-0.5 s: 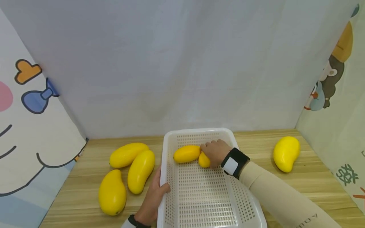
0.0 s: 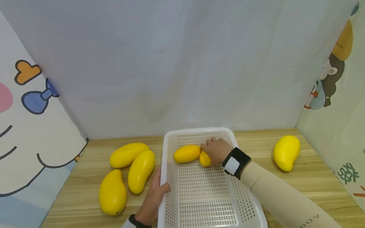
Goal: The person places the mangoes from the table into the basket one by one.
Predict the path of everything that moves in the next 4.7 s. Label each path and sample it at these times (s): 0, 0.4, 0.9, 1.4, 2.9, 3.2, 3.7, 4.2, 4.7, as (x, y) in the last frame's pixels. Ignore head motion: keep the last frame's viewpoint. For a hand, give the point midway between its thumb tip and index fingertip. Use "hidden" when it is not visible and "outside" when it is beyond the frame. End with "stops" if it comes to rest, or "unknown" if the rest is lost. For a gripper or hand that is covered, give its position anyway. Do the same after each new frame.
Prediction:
right hand: (204, 155) (204, 154) (204, 155) (204, 154) (216, 148) (221, 148) (228, 154) (232, 156) (231, 156)

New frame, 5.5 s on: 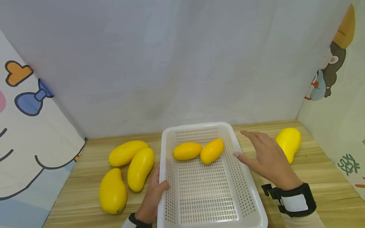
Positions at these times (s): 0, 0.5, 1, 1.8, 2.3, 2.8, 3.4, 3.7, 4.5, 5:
large yellow mango: (289, 144) (289, 144) (289, 144) (289, 144) (286, 143) (284, 139) (285, 139) (285, 139) (283, 128) (280, 119)
right hand: (233, 141) (249, 131) (264, 123) (274, 130) (275, 133) (275, 134) (276, 134) (277, 134) (277, 126) (277, 119)

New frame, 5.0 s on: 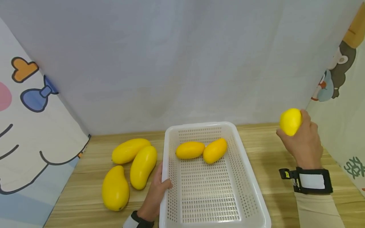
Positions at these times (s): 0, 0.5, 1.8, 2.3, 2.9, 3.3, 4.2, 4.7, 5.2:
large yellow mango: (291, 123) (288, 119) (263, 123) (249, 125) (227, 130) (214, 134) (201, 144) (194, 148) (192, 153)
right hand: (283, 120) (281, 117) (255, 122) (241, 123) (220, 128) (209, 133) (196, 140) (189, 146) (186, 151)

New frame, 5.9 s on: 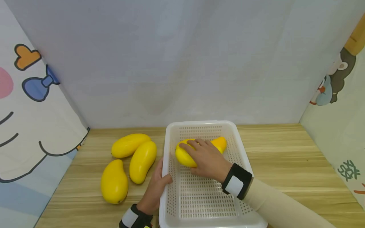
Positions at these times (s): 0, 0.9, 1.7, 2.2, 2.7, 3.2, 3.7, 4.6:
large yellow mango: (193, 156) (195, 161) (196, 163) stops
right hand: (183, 154) (181, 159) stops

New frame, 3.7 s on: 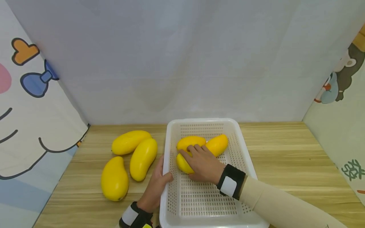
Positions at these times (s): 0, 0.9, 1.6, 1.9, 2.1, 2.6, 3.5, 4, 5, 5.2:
right hand: (182, 160) (180, 160) (181, 150) (181, 143) (184, 139) (191, 133) (213, 130) (220, 131) (234, 127) (248, 123)

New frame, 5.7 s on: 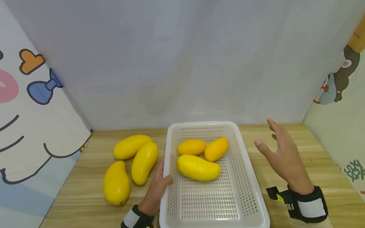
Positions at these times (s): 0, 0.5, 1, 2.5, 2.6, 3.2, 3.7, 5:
left hand: (170, 163) (171, 163) (171, 163) (170, 161) (167, 158) (155, 151) (150, 148) (151, 153)
right hand: (255, 130) (240, 144) (230, 153) stops

